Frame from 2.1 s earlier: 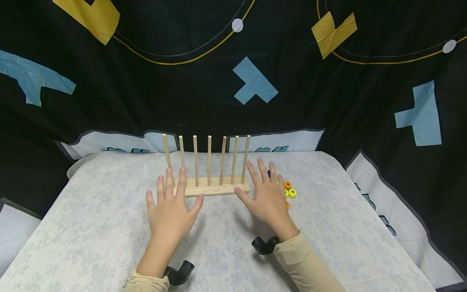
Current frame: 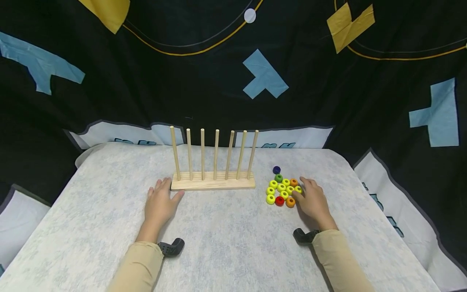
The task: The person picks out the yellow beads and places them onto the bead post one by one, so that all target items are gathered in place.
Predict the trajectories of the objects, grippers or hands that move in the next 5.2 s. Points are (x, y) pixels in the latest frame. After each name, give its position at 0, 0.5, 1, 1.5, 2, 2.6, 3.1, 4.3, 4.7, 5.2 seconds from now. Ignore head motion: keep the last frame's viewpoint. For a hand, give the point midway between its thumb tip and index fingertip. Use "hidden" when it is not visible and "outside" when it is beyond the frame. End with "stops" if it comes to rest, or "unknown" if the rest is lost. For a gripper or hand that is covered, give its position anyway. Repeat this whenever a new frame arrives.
yellow bead: (298, 190) (298, 190) (299, 188) (292, 179) (272, 172) (243, 169) (216, 160) (174, 124) (172, 124) (172, 127)
right hand: (290, 183) (291, 188) (293, 186) (284, 177) (264, 171) (236, 168) (209, 161) (169, 125) (166, 126) (166, 129)

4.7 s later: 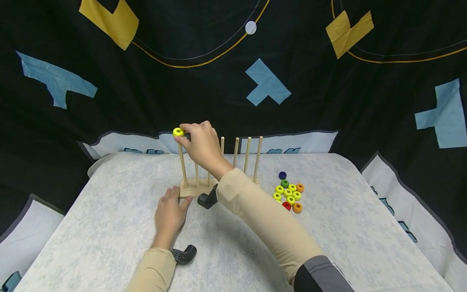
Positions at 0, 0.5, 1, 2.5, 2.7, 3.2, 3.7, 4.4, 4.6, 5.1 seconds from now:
yellow bead: (178, 132) (179, 135) (179, 139) (186, 186) stops
right hand: (173, 133) (173, 136) (172, 140) (177, 147) (177, 153) (186, 168) (202, 184) (244, 180) (258, 175) (278, 175)

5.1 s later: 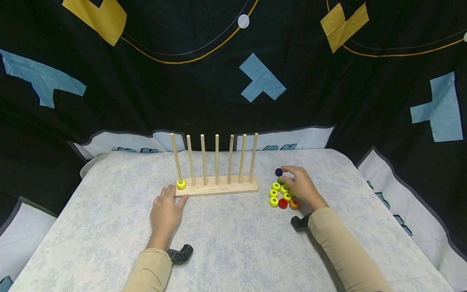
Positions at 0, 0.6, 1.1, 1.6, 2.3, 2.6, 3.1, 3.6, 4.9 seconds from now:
yellow bead: (288, 184) (288, 184) (288, 184) (287, 182) (287, 181) (287, 180) (288, 180) (289, 176) (258, 174)
right hand: (274, 172) (281, 178) (281, 180) (280, 181) (280, 179) (280, 180) (280, 180) (281, 175) (249, 173)

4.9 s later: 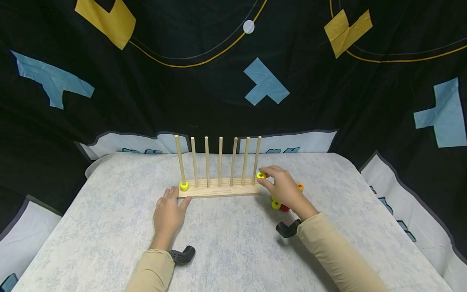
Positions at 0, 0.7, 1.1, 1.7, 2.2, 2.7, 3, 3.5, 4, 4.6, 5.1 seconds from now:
yellow bead: (261, 176) (233, 175) (220, 167) (205, 152) (195, 138) (185, 132) (179, 132) (177, 133) (177, 134) (176, 135) (184, 183)
right hand: (252, 175) (224, 175) (212, 167) (198, 151) (188, 137) (178, 131) (173, 132) (169, 133) stops

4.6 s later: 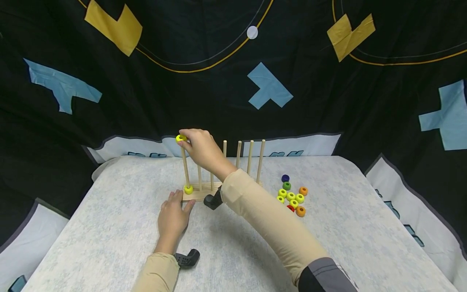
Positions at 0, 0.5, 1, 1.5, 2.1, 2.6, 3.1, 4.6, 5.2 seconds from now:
yellow bead: (181, 139) (188, 186) stops
right hand: (174, 139) (174, 140) (180, 135) (189, 147) (198, 167) (218, 185) (241, 197) (293, 194) (292, 195)

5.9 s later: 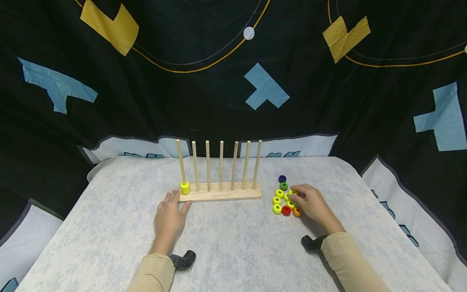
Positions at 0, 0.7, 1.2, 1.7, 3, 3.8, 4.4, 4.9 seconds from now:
yellow bead: (292, 193) (265, 189) (235, 185) (213, 170) (193, 135) (178, 136) (177, 140) (176, 143)
right hand: (283, 192) (256, 188) (227, 185) (206, 170) (186, 135) (170, 136) (170, 141) (170, 142)

